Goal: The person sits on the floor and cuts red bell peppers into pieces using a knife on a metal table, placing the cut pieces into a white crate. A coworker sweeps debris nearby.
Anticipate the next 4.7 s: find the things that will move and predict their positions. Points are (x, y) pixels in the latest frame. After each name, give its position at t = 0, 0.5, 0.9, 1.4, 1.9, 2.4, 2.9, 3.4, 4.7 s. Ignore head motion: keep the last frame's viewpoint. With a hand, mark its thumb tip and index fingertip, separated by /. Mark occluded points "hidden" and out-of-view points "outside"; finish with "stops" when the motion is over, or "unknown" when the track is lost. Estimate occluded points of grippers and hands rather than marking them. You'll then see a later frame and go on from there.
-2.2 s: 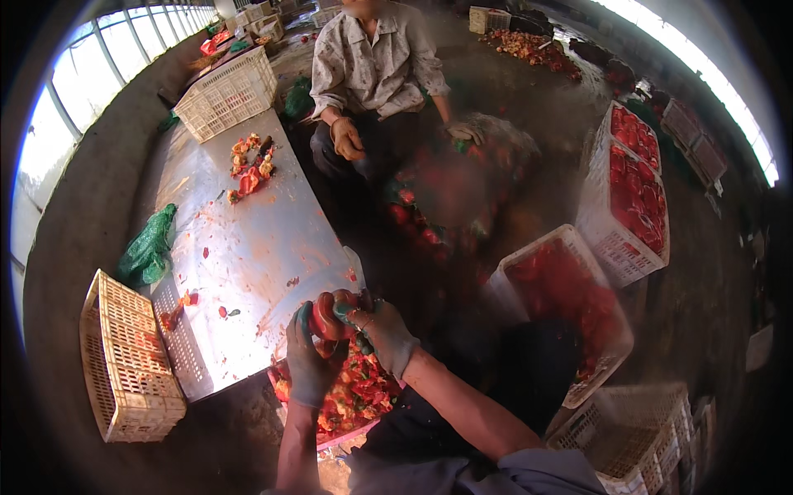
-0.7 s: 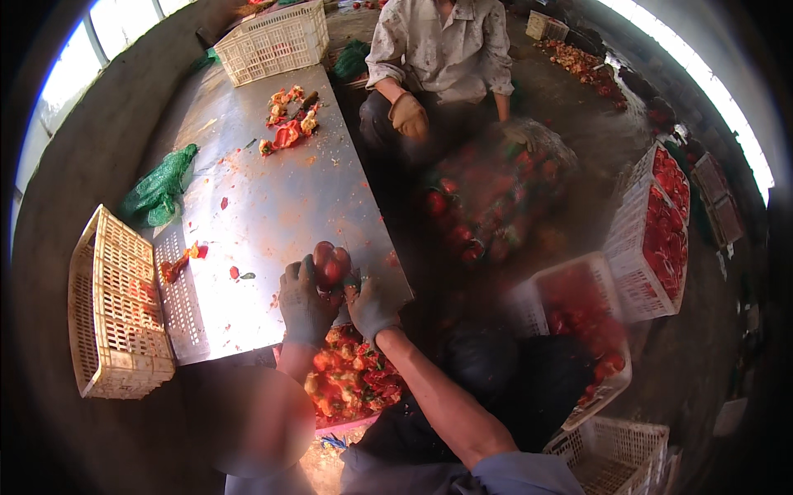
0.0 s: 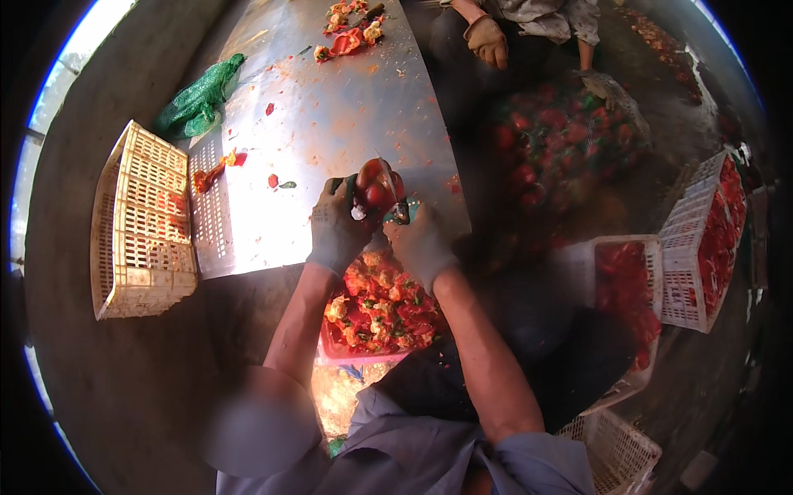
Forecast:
curved knife: (389, 186) (387, 187) (383, 194) (379, 203) (375, 214) (368, 193) (384, 191) (406, 194) (465, 169)
red bell pepper: (377, 188) (381, 187) (359, 193) (351, 196) (328, 215) (364, 231) (360, 237) (340, 255) (406, 173)
left hand: (375, 208)/(362, 179) (380, 212)/(363, 183) (346, 217)/(341, 199) (344, 213)/(338, 200) (329, 237)/(327, 216) (367, 249)/(360, 226) (354, 249)/(363, 233) (354, 260)/(353, 251) (405, 165)/(398, 147)
right hand: (386, 220)/(399, 216) (384, 212)/(394, 214) (382, 220)/(384, 232) (370, 240)/(381, 233) (366, 235)/(382, 230) (370, 237)/(390, 222) (374, 244)/(394, 237) (400, 234)/(393, 236) (430, 212)/(436, 202)

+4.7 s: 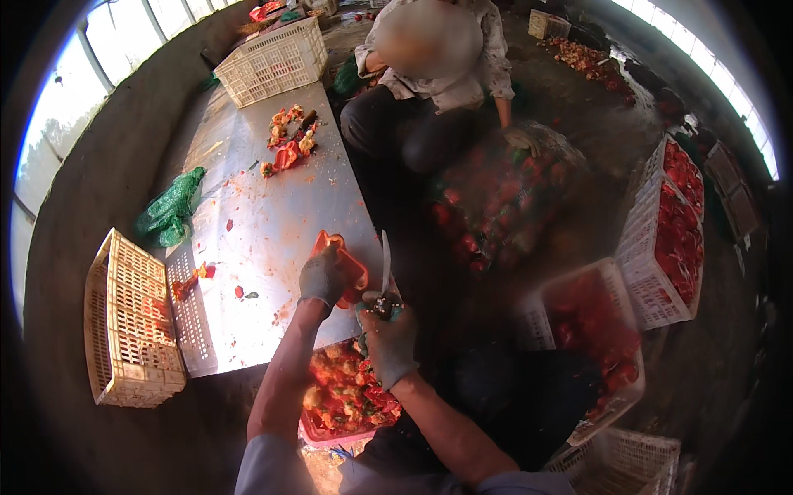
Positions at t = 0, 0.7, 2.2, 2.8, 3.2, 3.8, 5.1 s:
curved knife: (385, 266) hidden hidden hidden hidden hidden (620, 312)
red bell pepper: (348, 275) (334, 325) hidden hidden hidden hidden hidden
red bell pepper half: (327, 245) (334, 295) hidden hidden hidden hidden hidden
red bell pepper: hidden hidden hidden hidden hidden (427, 221) (461, 325)
left hand: (345, 268)/(338, 252) (327, 328)/(324, 304) (425, 239)/(414, 232) (444, 215)/(423, 210) (436, 219)/(423, 205) (438, 228)/(429, 210) (455, 333)/(448, 290)
right hand: (362, 309)/(366, 299) (344, 303)/(364, 304) (573, 412)/(581, 410) (575, 435)/(584, 434) (581, 420)/(591, 419) (580, 417)/(589, 414) (580, 354)/(589, 342)

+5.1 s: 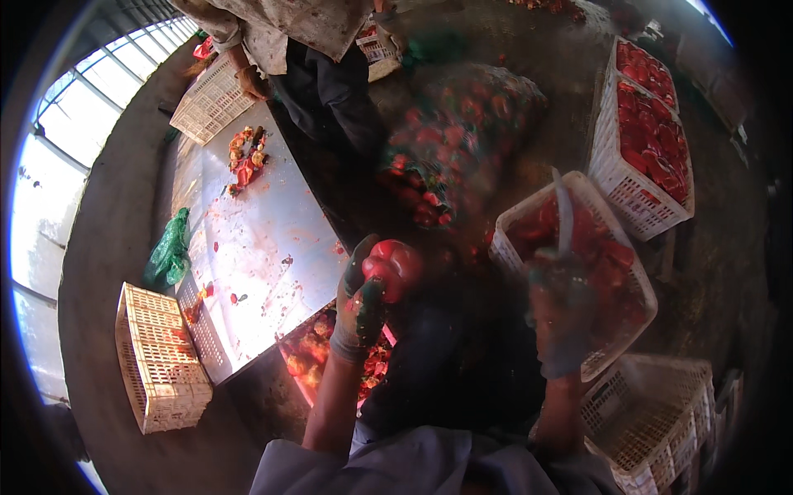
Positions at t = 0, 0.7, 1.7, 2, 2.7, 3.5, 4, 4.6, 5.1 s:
curved knife: (564, 219) (314, 264) hidden hidden hidden hidden (322, 258) (605, 200) (364, 277)
red bell pepper: (390, 270) (308, 297) (316, 287) (315, 285) (319, 288) (320, 284) (307, 297) (336, 303) (355, 313)
left hand: (376, 277)/(377, 241) (304, 293)/(292, 275) (308, 284)/(293, 273) (314, 284)/(295, 273) (318, 283)/(304, 270) (318, 298)/(295, 276) (311, 305)/(301, 287) (340, 318)/(334, 300) (355, 332)/(348, 304)
right hand: (526, 276)/(538, 260) (320, 311)/(327, 285) (337, 317)/(347, 290) (332, 299)/(341, 288) (340, 310)/(349, 277) (334, 277)/(346, 257) (320, 288)/(321, 285) (560, 246)/(575, 236) (362, 326)/(376, 313)

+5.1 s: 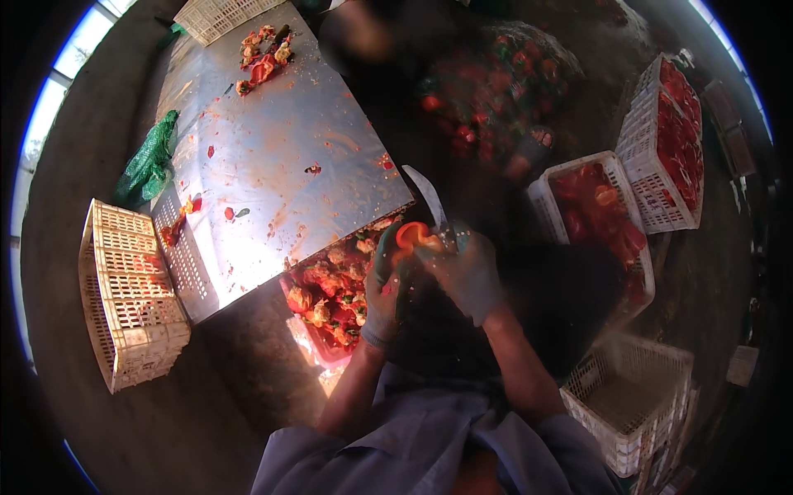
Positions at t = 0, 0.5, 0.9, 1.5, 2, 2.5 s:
curved knife: (428, 199) (412, 221) (417, 225) (386, 245) (403, 230) (565, 218)
red bell pepper: (410, 240) (412, 261) (407, 276) (300, 260) (568, 200) hidden
left hand: (411, 264)/(399, 228) (411, 279)/(402, 240) (394, 272)/(403, 251) (293, 263)/(301, 242) (574, 184)/(571, 155) (458, 132)/(454, 125)
right hand: (417, 257)/(434, 244) (423, 273)/(428, 265) (420, 281)/(424, 272) (385, 275)/(385, 269) (409, 293)/(402, 280) (524, 259)/(517, 245)

